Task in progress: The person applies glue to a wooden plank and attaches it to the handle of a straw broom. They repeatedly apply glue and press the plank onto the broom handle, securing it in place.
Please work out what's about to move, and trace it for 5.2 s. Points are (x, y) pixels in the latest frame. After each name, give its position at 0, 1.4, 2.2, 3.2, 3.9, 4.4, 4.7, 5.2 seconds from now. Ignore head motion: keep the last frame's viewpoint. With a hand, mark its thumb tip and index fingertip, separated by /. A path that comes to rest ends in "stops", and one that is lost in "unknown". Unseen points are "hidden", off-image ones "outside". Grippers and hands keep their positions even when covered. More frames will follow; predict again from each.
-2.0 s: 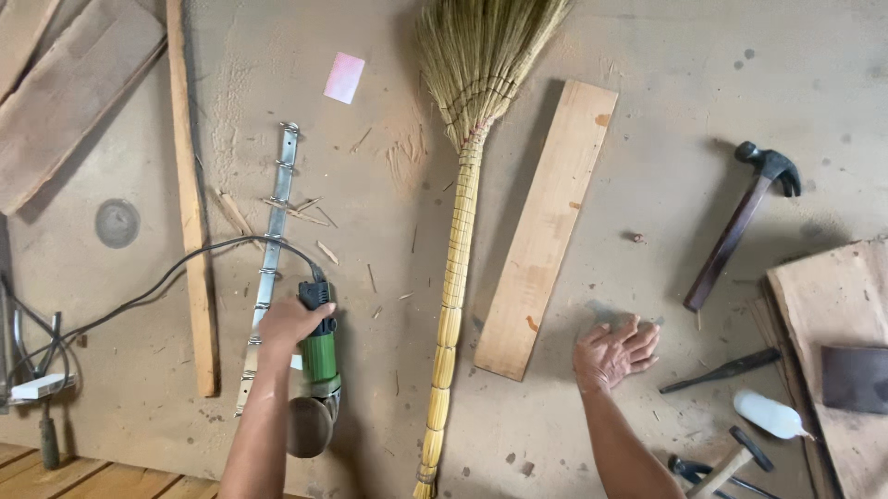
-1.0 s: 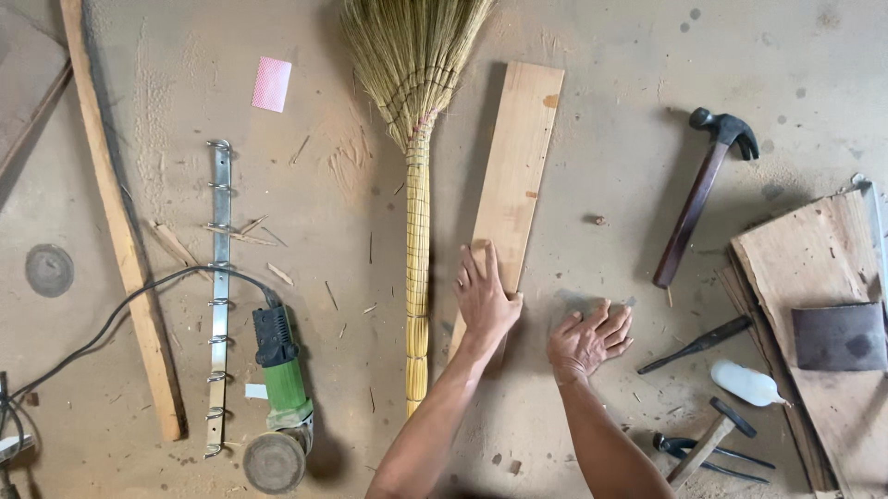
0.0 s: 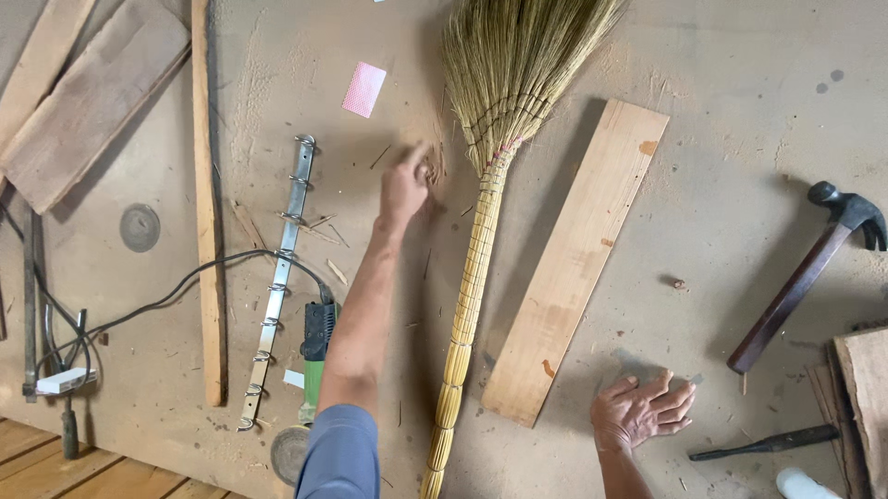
left hand: (420, 169)/(431, 151) (633, 171)/(621, 178) (572, 138)/(565, 140) (640, 169)/(629, 171) (631, 173)/(627, 175) (629, 208)/(633, 179) (630, 207)/(629, 170) (637, 210)/(643, 169)

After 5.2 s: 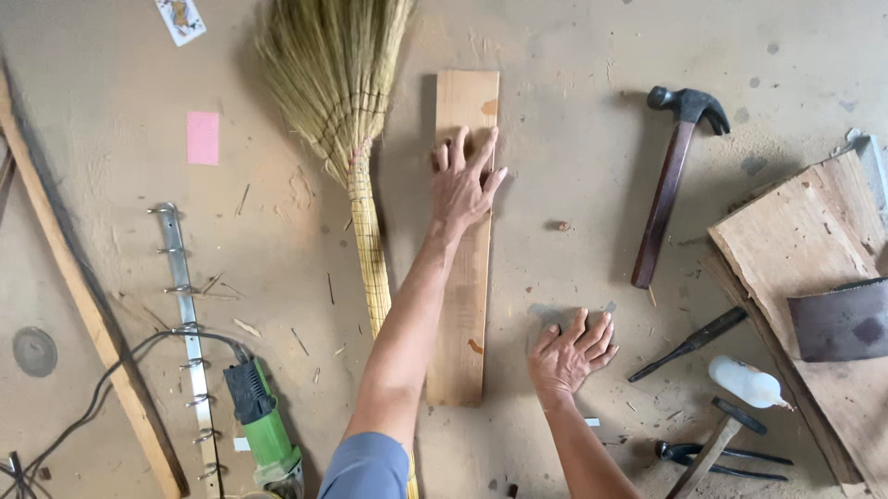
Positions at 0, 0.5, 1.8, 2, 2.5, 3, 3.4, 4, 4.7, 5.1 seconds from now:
small white glue bottle: (746, 381) (746, 381) (542, 143) (536, 134) (534, 132) (529, 134) (530, 137) (530, 132) (527, 132) (588, 164)
left hand: (503, 171)/(493, 132) (501, 170)/(489, 133) (442, 273)/(429, 238) stops
right hand: (552, 330)/(584, 311) (686, 414)/(730, 436) (536, 166)/(551, 128) (540, 154)/(550, 116) (546, 149)/(548, 117) (548, 151)/(543, 122) (538, 157)/(545, 123) (542, 155)/(542, 117) (541, 153)/(538, 116) (560, 176)/(601, 147)

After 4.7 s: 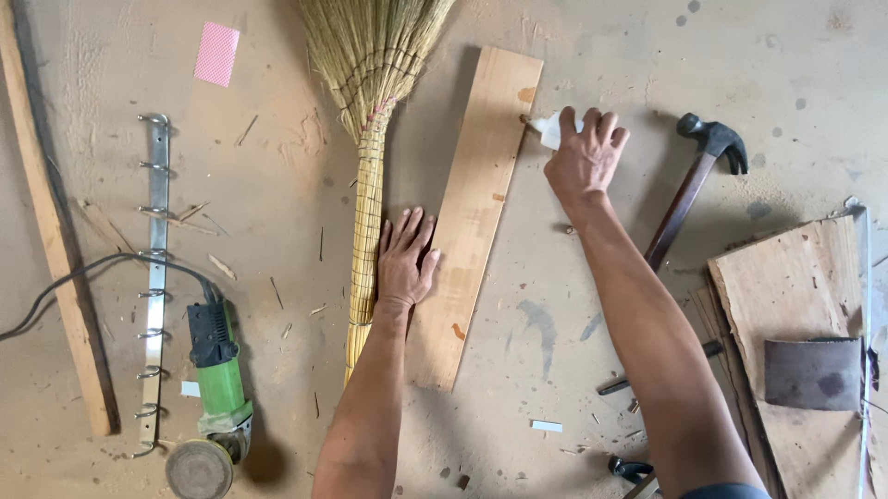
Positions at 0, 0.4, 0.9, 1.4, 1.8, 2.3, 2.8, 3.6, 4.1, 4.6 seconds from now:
light wooden plank with glue spots: (472, 218) (472, 218) (477, 205) (457, 213) (441, 220) (431, 212) (470, 211) (466, 222) stops
small white glue bottle: (555, 130) (612, 173) (666, 357) (664, 350) (663, 351) (663, 352) (661, 352) (667, 359) stops
left hand: (438, 249)/(434, 216) (438, 248)/(434, 216) (463, 368)/(408, 325) (434, 375)/(404, 324) (417, 367)/(403, 322) (401, 367)/(404, 325) (454, 379)/(421, 325) (418, 347)/(398, 319) (290, 216)/(272, 188) (295, 139)/(285, 97)
right hand: (562, 155)/(569, 117) (581, 180)/(630, 159) (639, 355)/(687, 349) (636, 349)/(683, 348) (638, 350)/(684, 347) (639, 350)/(684, 348) (638, 349)/(684, 346) (626, 388)/(694, 398) (564, 282)/(596, 262) (558, 285)/(592, 260)

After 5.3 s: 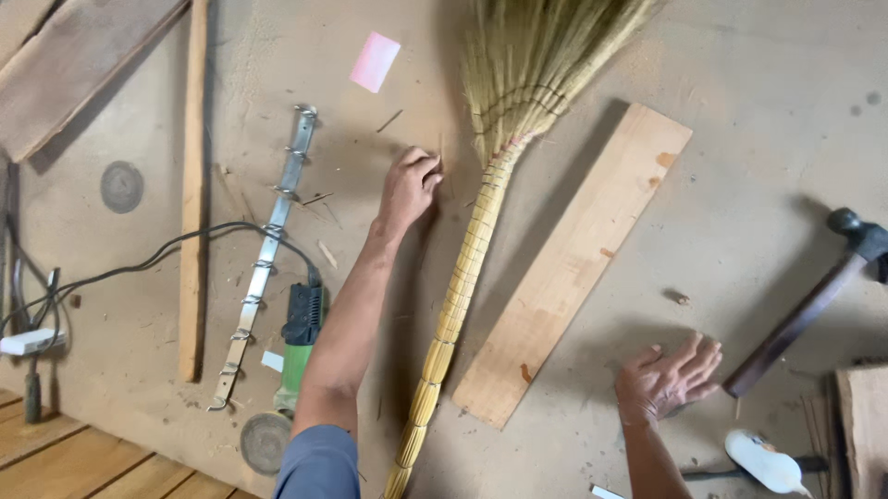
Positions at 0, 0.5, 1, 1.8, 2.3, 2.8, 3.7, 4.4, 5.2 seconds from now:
left hand: (437, 175)/(437, 160) (439, 135)/(434, 134) (632, 217)/(622, 216) (621, 242)/(626, 213) (625, 253)/(636, 203) (638, 234)/(644, 191) (641, 224)/(647, 181) (617, 181)/(623, 147) (429, 171)/(432, 152)

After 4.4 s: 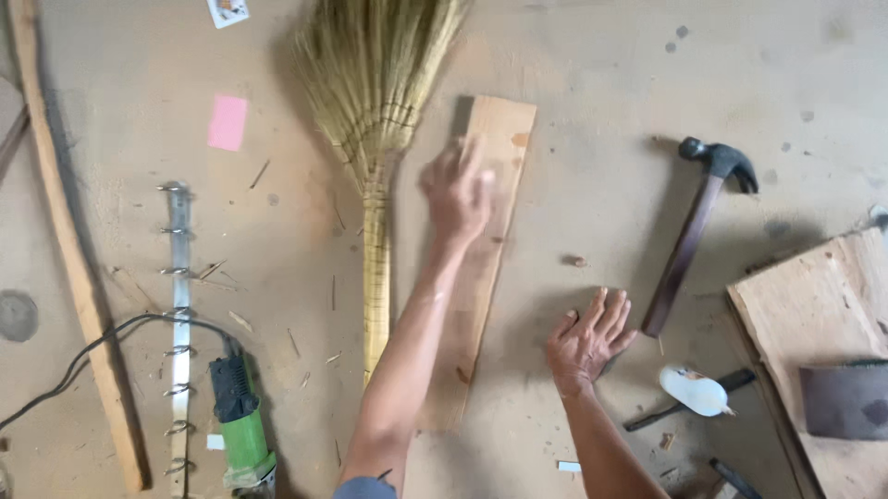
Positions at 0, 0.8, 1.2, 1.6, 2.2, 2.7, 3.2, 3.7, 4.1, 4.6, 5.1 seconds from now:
small white glue bottle: (694, 391) (694, 391) (694, 391) (694, 391) (694, 391) (694, 391) (694, 391) (694, 391) (694, 391) (694, 391) (647, 340)
left hand: (488, 167)/(482, 135) (322, 204)/(317, 185) (318, 186)/(314, 187) (497, 161)/(493, 162) (517, 155)/(503, 144) (519, 157)/(501, 146) (519, 184)/(522, 156) (495, 250)/(483, 212) (510, 276)/(494, 224) (510, 269)/(462, 218) (506, 273)/(464, 217)
right hand: (574, 313)/(606, 288) (574, 315)/(606, 288) (578, 309)/(609, 285) (570, 313)/(604, 287) (571, 313)/(605, 286) (571, 313)/(604, 287) (570, 312)/(605, 286) (570, 310)/(604, 285) (570, 314)/(604, 287) (660, 407)/(719, 427) (612, 331)/(667, 325)

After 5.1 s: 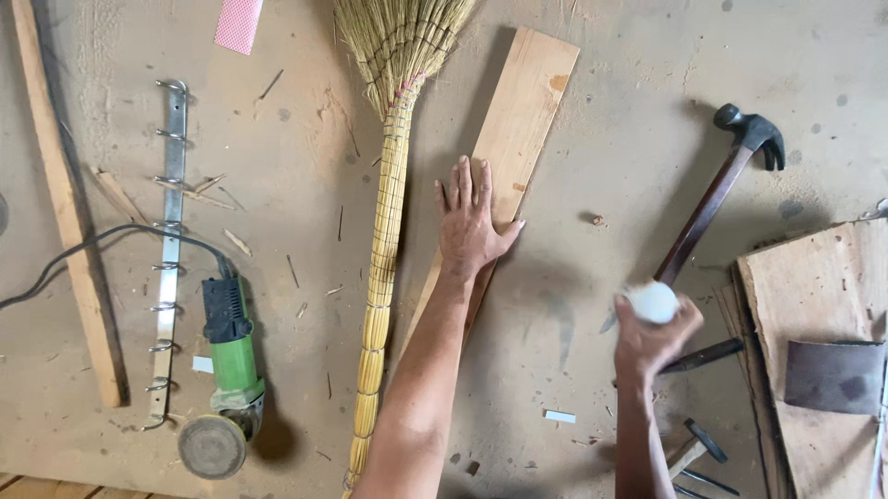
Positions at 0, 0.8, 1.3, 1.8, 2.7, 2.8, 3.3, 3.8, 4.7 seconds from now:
light wooden plank with glue spots: (486, 201) (488, 200) (488, 202) (487, 203) (488, 200) (490, 203) (493, 184) (499, 160) (508, 139)
small white glue bottle: (652, 302) (607, 106) (594, 112) (592, 113) (616, 128) (635, 162) (642, 249) (647, 235) (649, 247)
left hand: (520, 225)/(486, 161) (521, 222)/(491, 160) (521, 222)/(490, 159) (521, 223)/(490, 160) (522, 220)/(490, 158) (524, 222)/(492, 159) (460, 283)/(437, 254) (462, 323)/(441, 292) (336, 119)/(332, 109)
right hand: (618, 291)/(674, 289) (597, 129)/(615, 86) (591, 137)/(601, 91) (588, 136)/(600, 94) (590, 139)/(628, 109) (604, 163)/(656, 146) (614, 244)/(663, 250) (614, 229)/(676, 249) (618, 242)/(676, 255)

